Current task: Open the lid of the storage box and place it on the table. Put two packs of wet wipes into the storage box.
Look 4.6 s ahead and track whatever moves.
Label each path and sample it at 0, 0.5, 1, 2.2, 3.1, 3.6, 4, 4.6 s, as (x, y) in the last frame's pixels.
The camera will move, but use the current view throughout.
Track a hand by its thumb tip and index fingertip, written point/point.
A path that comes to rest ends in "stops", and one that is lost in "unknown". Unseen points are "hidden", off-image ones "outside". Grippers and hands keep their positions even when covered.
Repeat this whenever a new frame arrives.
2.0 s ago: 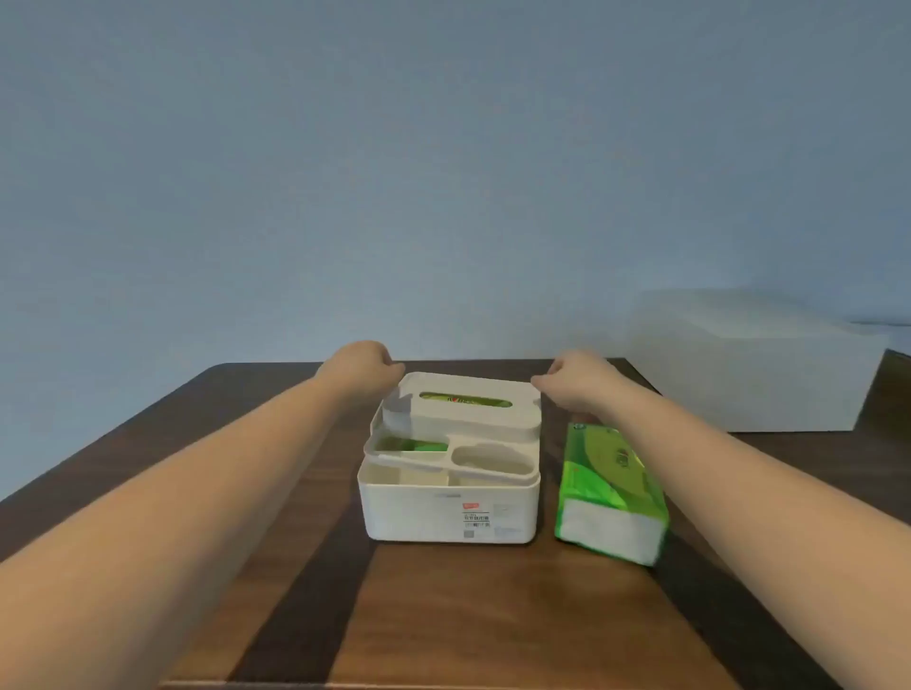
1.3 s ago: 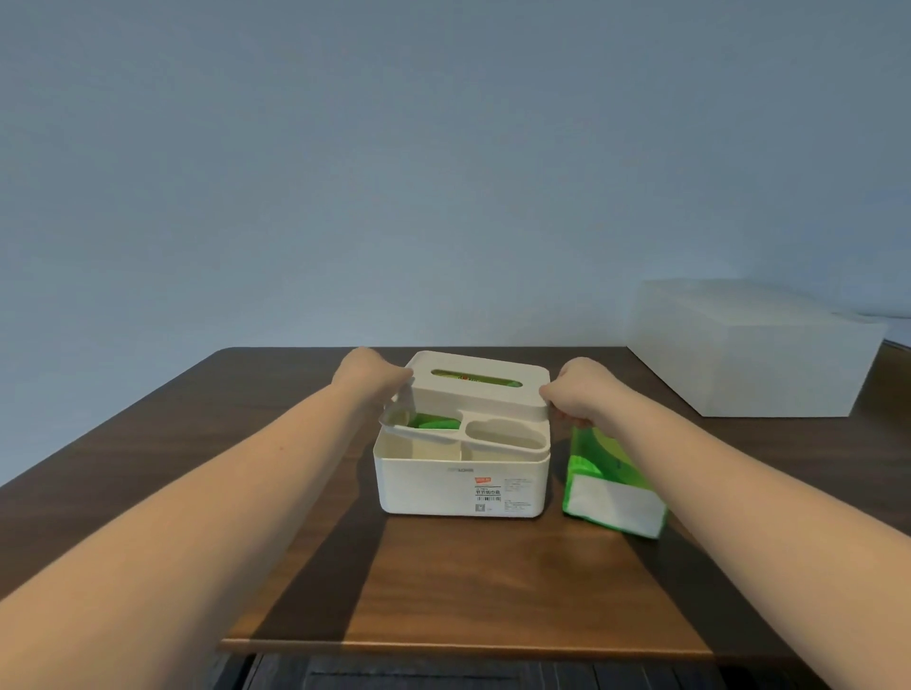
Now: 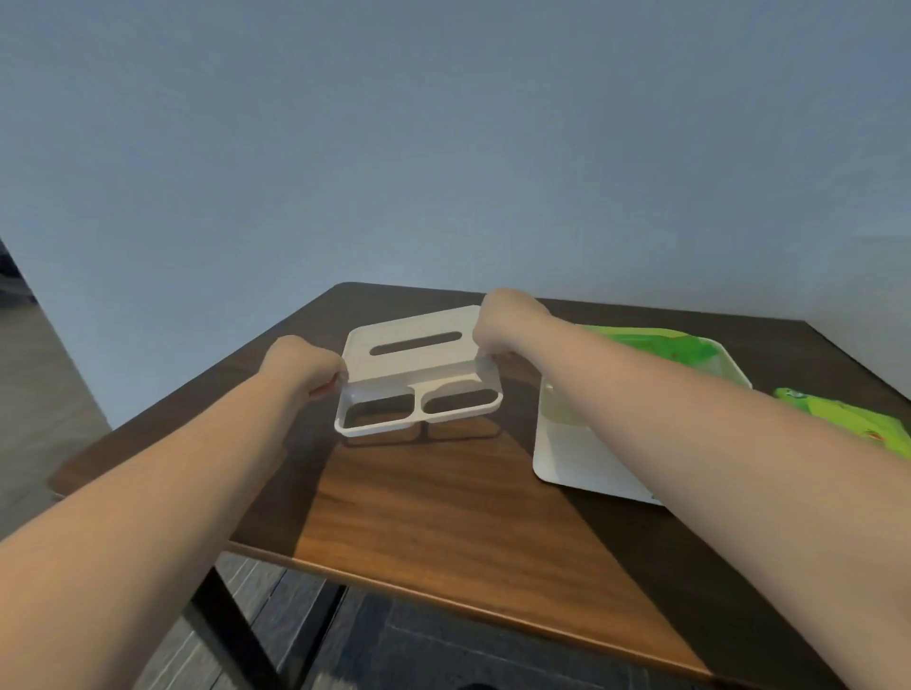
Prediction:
white slotted box lid: (420, 370) (417, 399) (429, 402) (429, 402) (429, 402) (429, 402) (429, 402) (417, 399)
crumpled green wipes pack: (652, 349) (652, 349) (652, 349) (697, 313) (551, 319) (555, 326) (531, 343) (531, 343)
full green wipes pack: (850, 421) (850, 421) (850, 421) (857, 480) (674, 321) (645, 371) stops
left hand: (332, 385)/(328, 386) (346, 386)/(340, 395) (384, 343)/(383, 351) (582, 283)/(589, 284) (487, 318)/(495, 314) (498, 330)/(487, 315) (442, 319)/(439, 313) (360, 368)/(352, 373)
right hand: (495, 339)/(496, 348) (483, 398)/(497, 395) (508, 337)/(504, 353) (772, 424)/(799, 371) (644, 333)/(591, 262) (613, 385)/(559, 332) (564, 322)/(554, 311) (475, 358)/(472, 364)

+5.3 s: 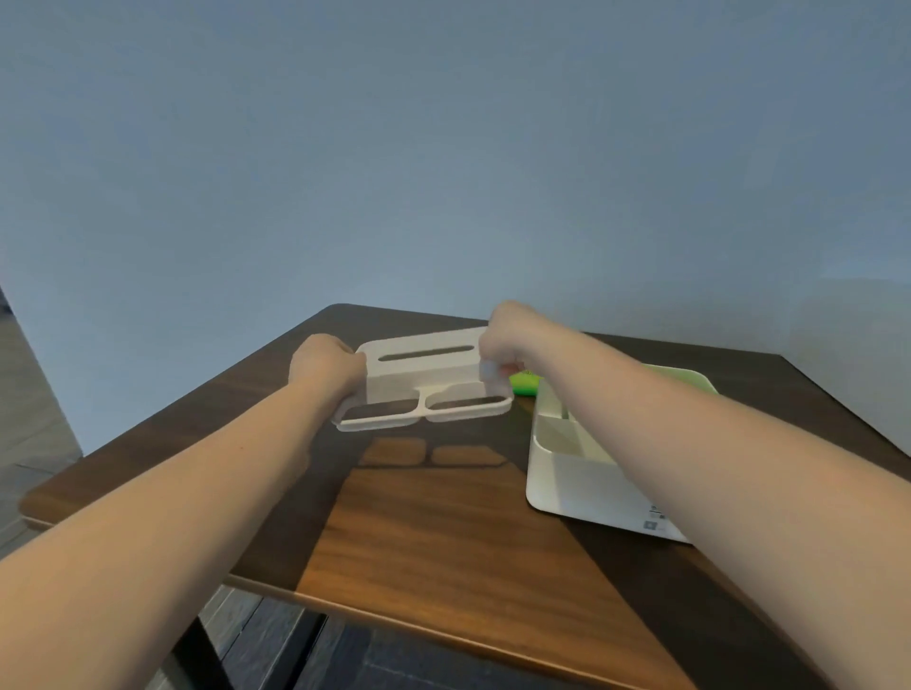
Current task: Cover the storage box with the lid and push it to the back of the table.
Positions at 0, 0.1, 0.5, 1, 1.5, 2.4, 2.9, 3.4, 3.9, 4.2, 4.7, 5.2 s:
white slotted box lid: (426, 378) (443, 359) (583, 358) (633, 408) (627, 409) (636, 410) (640, 411) (642, 410) (741, 382) (767, 342) (772, 325) (773, 324)
white storage box: (605, 467) (605, 467) (605, 467) (605, 467) (605, 467) (615, 478) (618, 478) (613, 476) (712, 447) (741, 398) (761, 374) (763, 370)
full green wipes pack: (642, 396) (642, 396) (642, 396) (642, 396) (642, 396) (642, 396) (642, 396) (653, 392) (755, 367) (780, 328) (776, 312) (777, 312)
left hand: (352, 361)/(360, 374) (365, 348)/(373, 354) (494, 320)/(495, 328) (541, 362)/(553, 380) (533, 373)/(547, 384) (556, 414)/(566, 431) (559, 422)/(566, 428) (540, 426)/(543, 451) (640, 389)/(636, 421) (688, 347)/(679, 369) (697, 339)/(697, 349) (694, 329)/(698, 361)
right hand: (502, 367)/(507, 366) (526, 354)/(526, 348) (668, 334)/(681, 326) (733, 421)/(732, 422) (720, 407)/(720, 411) (720, 439)/(712, 465) (730, 453)/(718, 486) (743, 475)/(744, 506) (854, 433)/(852, 442) (856, 392)/(842, 391) (862, 367)/(860, 364) (860, 351)/(848, 346)

